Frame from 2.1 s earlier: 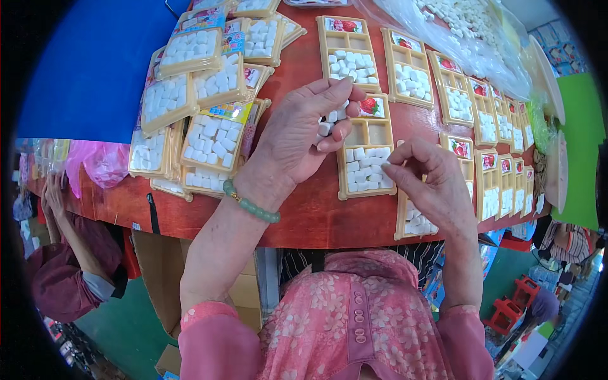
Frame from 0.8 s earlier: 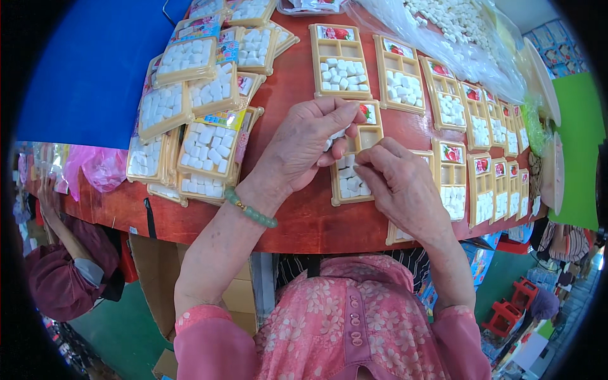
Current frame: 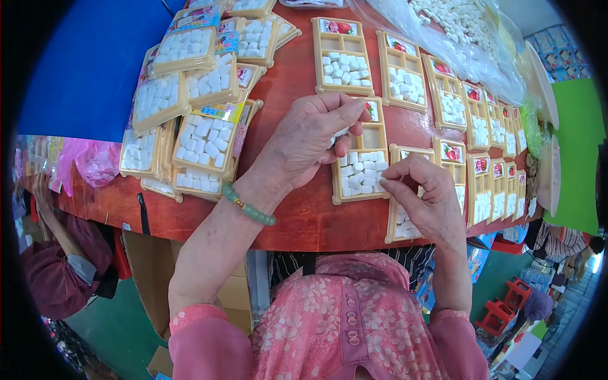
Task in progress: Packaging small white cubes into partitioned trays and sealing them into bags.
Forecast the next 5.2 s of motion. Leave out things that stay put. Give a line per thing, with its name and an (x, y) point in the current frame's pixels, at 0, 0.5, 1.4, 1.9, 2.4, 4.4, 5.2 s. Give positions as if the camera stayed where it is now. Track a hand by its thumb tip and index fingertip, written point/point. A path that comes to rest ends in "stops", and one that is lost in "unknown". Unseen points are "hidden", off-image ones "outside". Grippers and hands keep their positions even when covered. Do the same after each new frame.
right hand: (386, 184)/(388, 179) (375, 190)/(374, 185) (374, 191)/(374, 182) (376, 191)/(376, 185) (376, 193)/(376, 187) (352, 256)/(357, 184) (341, 252)/(353, 168)

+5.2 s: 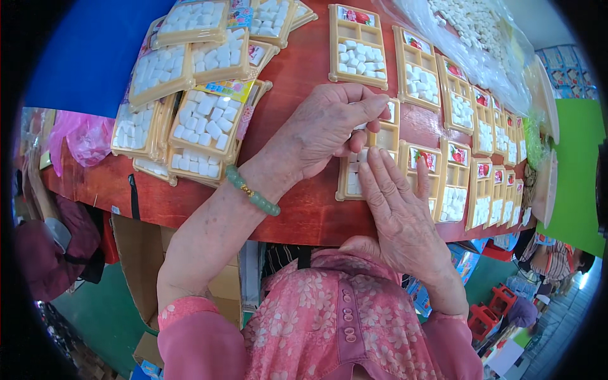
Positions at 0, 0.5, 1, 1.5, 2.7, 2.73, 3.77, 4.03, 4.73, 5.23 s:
handful of small white cubes: (360, 126) (357, 128) (351, 126) (350, 128) (304, 87) (304, 87) (302, 41) (308, 53) (315, 58) (323, 60)
left hand: (386, 96)/(385, 117) (385, 96)/(385, 116) (375, 96)/(380, 111) (377, 95)/(379, 115) (302, 45)/(320, 60) (303, 45)/(321, 60) (296, 6)/(314, 13) (302, 17)/(318, 27) (310, 21)/(327, 36) (321, 22)/(333, 39)
right hand: (342, 247)/(362, 161) (376, 239)/(417, 151) (350, 250)/(376, 174) (344, 252)/(364, 171) (354, 113)/(372, 58) (354, 115)/(372, 58) (323, 106)/(341, 42) (330, 119)/(349, 50) (419, 113)/(427, 73) (420, 97)/(419, 86)

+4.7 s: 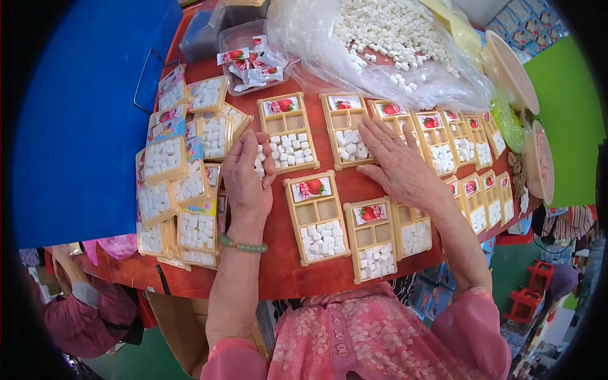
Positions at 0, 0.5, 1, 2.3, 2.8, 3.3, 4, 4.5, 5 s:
left hand: (246, 132)/(263, 137) (253, 131)/(269, 138) (255, 132)/(269, 136) (260, 132)/(272, 136) stops
right hand: (364, 168)/(362, 128) (360, 154)/(358, 143) (362, 160)/(361, 152) (356, 163)/(353, 152) (355, 155)/(358, 150) (361, 152)/(364, 150) (363, 154)/(365, 152) (355, 187)/(350, 138) (375, 166)/(372, 119)

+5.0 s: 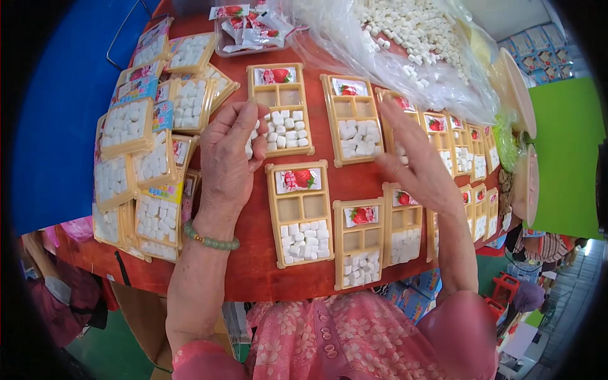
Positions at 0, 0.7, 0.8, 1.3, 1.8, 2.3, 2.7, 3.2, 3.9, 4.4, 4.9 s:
handful of small white cubes: (252, 139) (253, 139) (254, 139) (256, 137) (249, 135) (242, 139) stops
beige partitioned tray with white cubes and strawberry sachet: (353, 119) (353, 119) (353, 119) (355, 119) (351, 123) (332, 125) stops
right hand: (373, 161)/(378, 107) (355, 179)/(362, 121) (344, 187)/(350, 125) (340, 190)/(352, 124) (335, 194)/(353, 125) (314, 194)/(331, 130) (348, 194)/(369, 132) (415, 165)/(415, 158) (416, 161)/(419, 160) (418, 168)/(415, 162) (386, 196)/(398, 148)

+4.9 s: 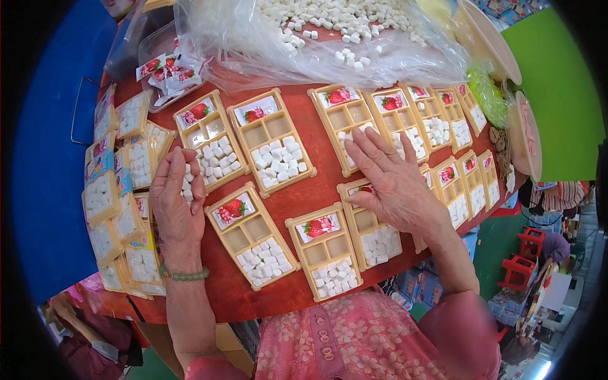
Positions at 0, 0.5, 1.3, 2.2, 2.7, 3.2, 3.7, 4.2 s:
handful of small white cubes: (187, 182) (186, 183) (182, 183) (187, 183) (189, 186) (254, 219) (269, 192) (258, 197)
left hand: (172, 151)/(190, 152) (173, 151)/(188, 152) (169, 154)/(182, 151) (174, 152)/(189, 153) (174, 155)/(189, 155) (245, 182)/(265, 193) (258, 153)/(282, 160) (250, 159)/(273, 164)
right hand: (352, 196)/(351, 141) (340, 203)/(345, 138) (387, 162)/(387, 153) (346, 198)/(344, 150) (386, 162)/(380, 135) (362, 171)/(349, 160) (345, 171)/(343, 160) (360, 146)/(364, 143)

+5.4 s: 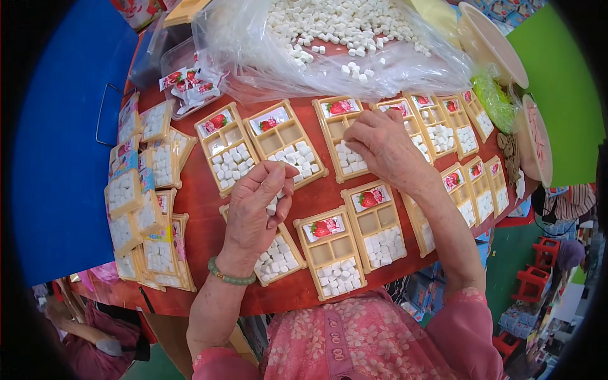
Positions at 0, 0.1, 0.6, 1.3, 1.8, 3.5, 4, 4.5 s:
handful of small white cubes: hidden hidden (277, 202) (286, 204) (292, 216) (284, 200) (287, 204) (290, 209)
right hand: (354, 145)/(352, 143) (353, 144)/(353, 142) (356, 158)/(351, 139) (347, 196)/(346, 146) (302, 206)/(300, 191) (374, 155)/(385, 153) (379, 160)/(383, 158) (370, 171)/(370, 148)

